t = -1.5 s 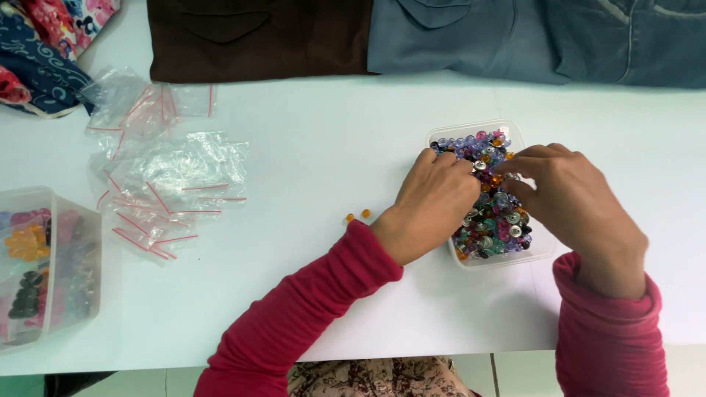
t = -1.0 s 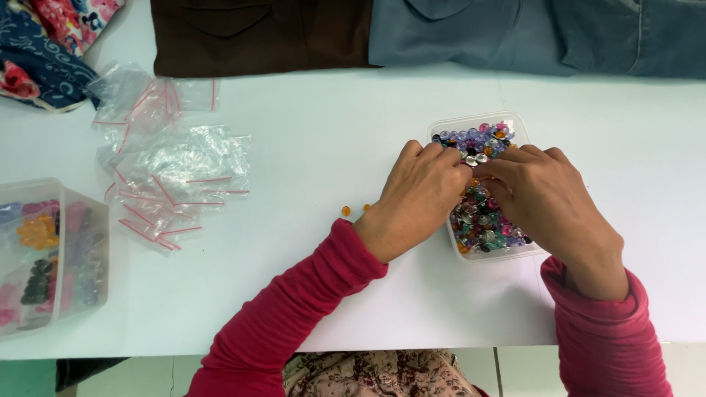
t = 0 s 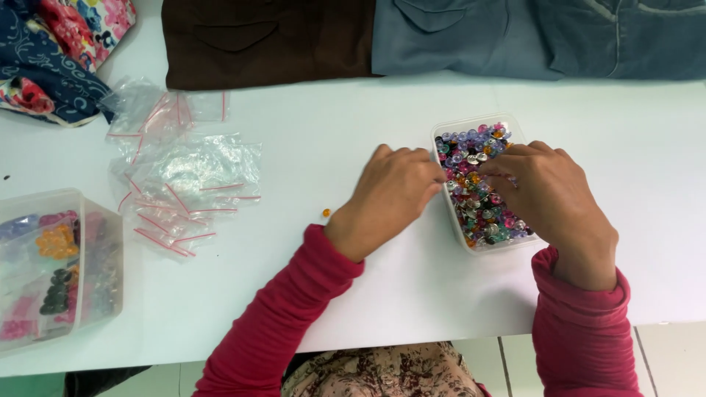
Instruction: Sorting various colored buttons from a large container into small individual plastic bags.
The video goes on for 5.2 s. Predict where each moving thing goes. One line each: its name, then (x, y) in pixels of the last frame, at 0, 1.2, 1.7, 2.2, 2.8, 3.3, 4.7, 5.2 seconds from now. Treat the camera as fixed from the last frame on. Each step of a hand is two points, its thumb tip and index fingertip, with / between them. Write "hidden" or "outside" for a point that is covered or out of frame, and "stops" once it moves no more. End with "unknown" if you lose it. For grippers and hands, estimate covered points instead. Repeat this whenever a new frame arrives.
orange button: hidden (354, 211) (364, 214) (374, 216) stops
orange button: hidden hidden hidden (530, 202) (536, 199) (378, 221) hidden hidden
orange button: hidden hidden hidden hidden hidden (359, 217) (334, 206) (334, 206)
left hand: (438, 189)/(441, 183) (349, 207)/(352, 200) (378, 209)/(383, 198) (476, 209)/(481, 226) (487, 210)/(480, 208) (351, 218)/(345, 212) (456, 177)/(460, 175) (454, 177)/(458, 179)
right hand: (493, 183)/(490, 176) (377, 223)/(369, 220) (428, 214)/(420, 203) (533, 209)/(528, 192) (539, 205)/(535, 193) (384, 227)/(382, 216) (483, 186)/(480, 178) (478, 210)/(477, 197)

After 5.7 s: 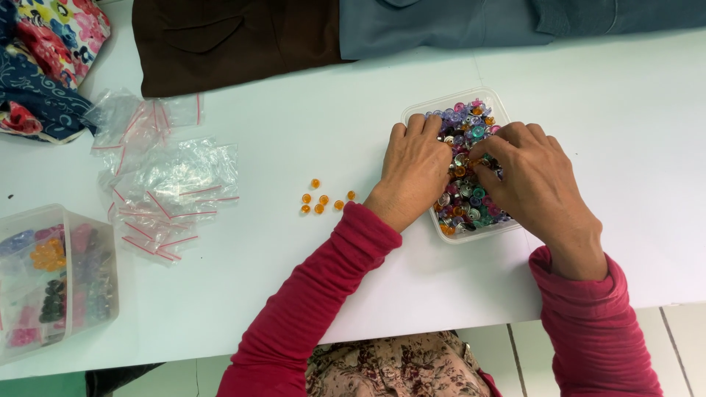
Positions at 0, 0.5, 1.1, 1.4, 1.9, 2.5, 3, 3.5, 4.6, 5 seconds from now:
small clear zip bag: hidden hidden hidden hidden (193, 206) (217, 203) (296, 181) (313, 200) (288, 206) (272, 219)
left hand: (440, 169)/(437, 168) (444, 169)/(431, 172) (321, 203)/(317, 198) (237, 200)/(237, 192) (173, 211)/(166, 194) (213, 211)/(212, 213) (293, 192)/(283, 198) (320, 204)/(300, 213) (314, 222)/(288, 176) (295, 242)/(282, 193)
right hand: (482, 168)/(477, 157) (470, 161)/(470, 148) (340, 201)/(339, 191) (284, 193)/(284, 183) (208, 190)/(208, 184) (237, 206)/(228, 190) (316, 193)/(301, 183) (320, 207)/(312, 194) (314, 207)/(306, 199) (345, 193)/(337, 186)

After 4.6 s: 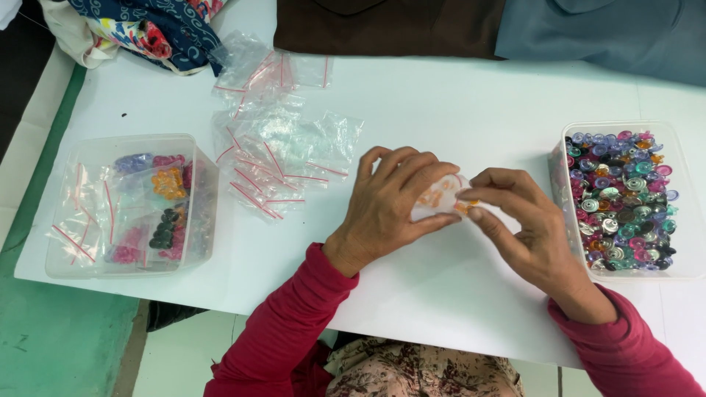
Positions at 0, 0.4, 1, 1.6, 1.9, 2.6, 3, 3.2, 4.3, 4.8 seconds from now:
small clear zip bag: (439, 198) (422, 208) (429, 216) (414, 196) (425, 211) (416, 198) (418, 206) (419, 206) (417, 206) (402, 186)
left hand: (458, 221)/(457, 168) (443, 238)/(440, 184) (448, 246)/(445, 192) (431, 225)/(428, 170) (446, 239)/(443, 192) (434, 226)/(427, 172) (443, 233)/(435, 182) (443, 233)/(436, 183) (440, 233)/(435, 181) (425, 211)/(415, 156)
right hand: (470, 207)/(463, 195) (475, 197)/(467, 187) (458, 217)/(452, 208) (462, 209)/(455, 201) (465, 209)/(460, 196) (452, 195)/(443, 185) (460, 200)/(453, 196) (446, 211)/(438, 200) (444, 212)/(437, 197) (424, 207)/(414, 201)

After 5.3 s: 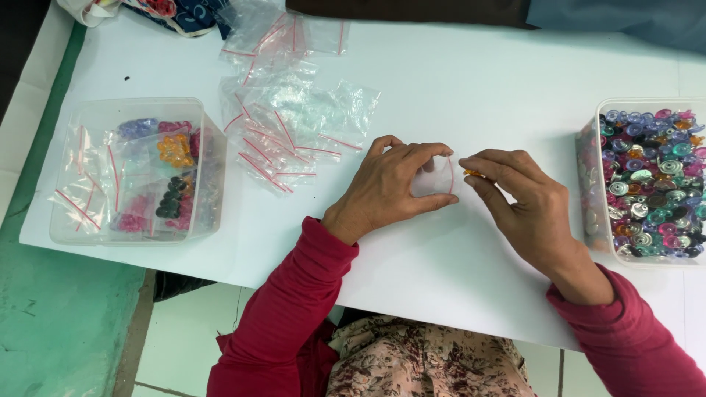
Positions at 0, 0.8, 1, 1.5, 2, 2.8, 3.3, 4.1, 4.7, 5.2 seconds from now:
small clear zip bag: (434, 180) (437, 177) (450, 191) (478, 169) (485, 180) (479, 181) (480, 175) (468, 177) (453, 189) (427, 186)
left hand: (456, 203)/(450, 150) (440, 166)/(471, 144) (450, 179)/(489, 172) (461, 199)/(461, 178) (465, 202)/(453, 198) (460, 191)/(453, 191) (459, 186)/(458, 185) (460, 190)/(460, 167) (460, 193)/(455, 190) (414, 183)/(405, 184)
right hand: (470, 179)/(466, 164) (456, 191)/(464, 143) (447, 206)/(447, 188) (467, 190)/(473, 176) (469, 196)/(464, 186) (479, 184)/(476, 170) (471, 188)/(470, 183) (483, 187)/(486, 176) (479, 192)/(481, 188) (446, 197)/(447, 197)

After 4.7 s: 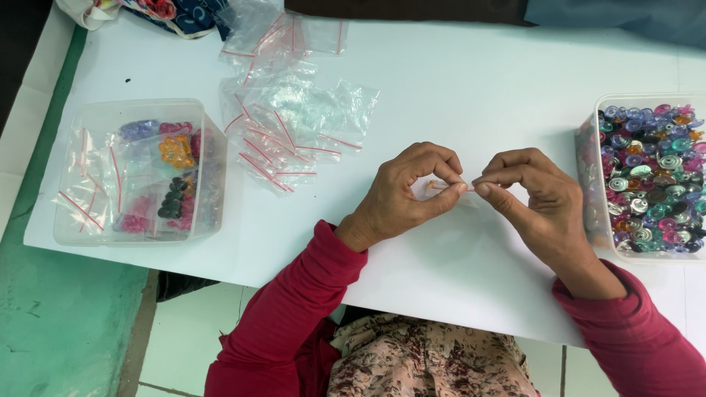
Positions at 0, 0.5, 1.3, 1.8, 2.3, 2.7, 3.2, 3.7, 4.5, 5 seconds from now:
small clear zip bag: (455, 187) (429, 184) (94, 183) (113, 185) stops
left hand: (462, 190)/(457, 188) (416, 181)/(407, 183) (56, 191)/(48, 200) (199, 184)/(198, 177) (608, 143)/(616, 139) (607, 116)/(614, 121) (616, 162)/(628, 150) (454, 187)/(455, 176) (593, 162)/(595, 165) (604, 169)/(593, 158)
right hand: (480, 190)/(483, 185) (448, 196)/(449, 195) (145, 200)/(140, 172) (242, 197)/(230, 175) (670, 146)/(646, 129) (632, 137)/(632, 122) (638, 171)/(641, 154) (481, 195)/(476, 184) (618, 174)/(614, 162) (617, 160)/(622, 143)

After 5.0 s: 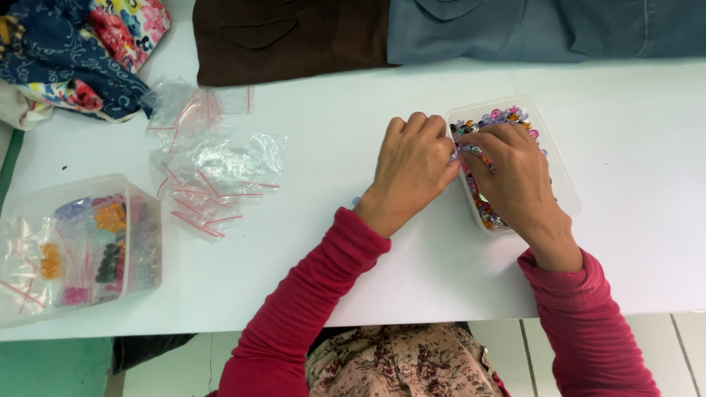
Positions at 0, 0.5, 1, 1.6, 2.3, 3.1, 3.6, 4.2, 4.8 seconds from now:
left hand: (455, 162)/(444, 156) (356, 196)/(351, 189) (456, 184)/(456, 178) (479, 166)/(474, 171) (386, 180)/(382, 177) (480, 135)/(485, 133) (480, 133)/(481, 141) (457, 134)/(484, 110) (349, 191)/(364, 167)
right hand: (466, 154)/(465, 141) (376, 196)/(367, 187) (482, 179)/(472, 170) (486, 200)/(489, 196) (407, 186)/(409, 176) (514, 136)/(509, 128) (514, 147)/(509, 141) (499, 146)/(492, 133) (379, 191)/(370, 181)

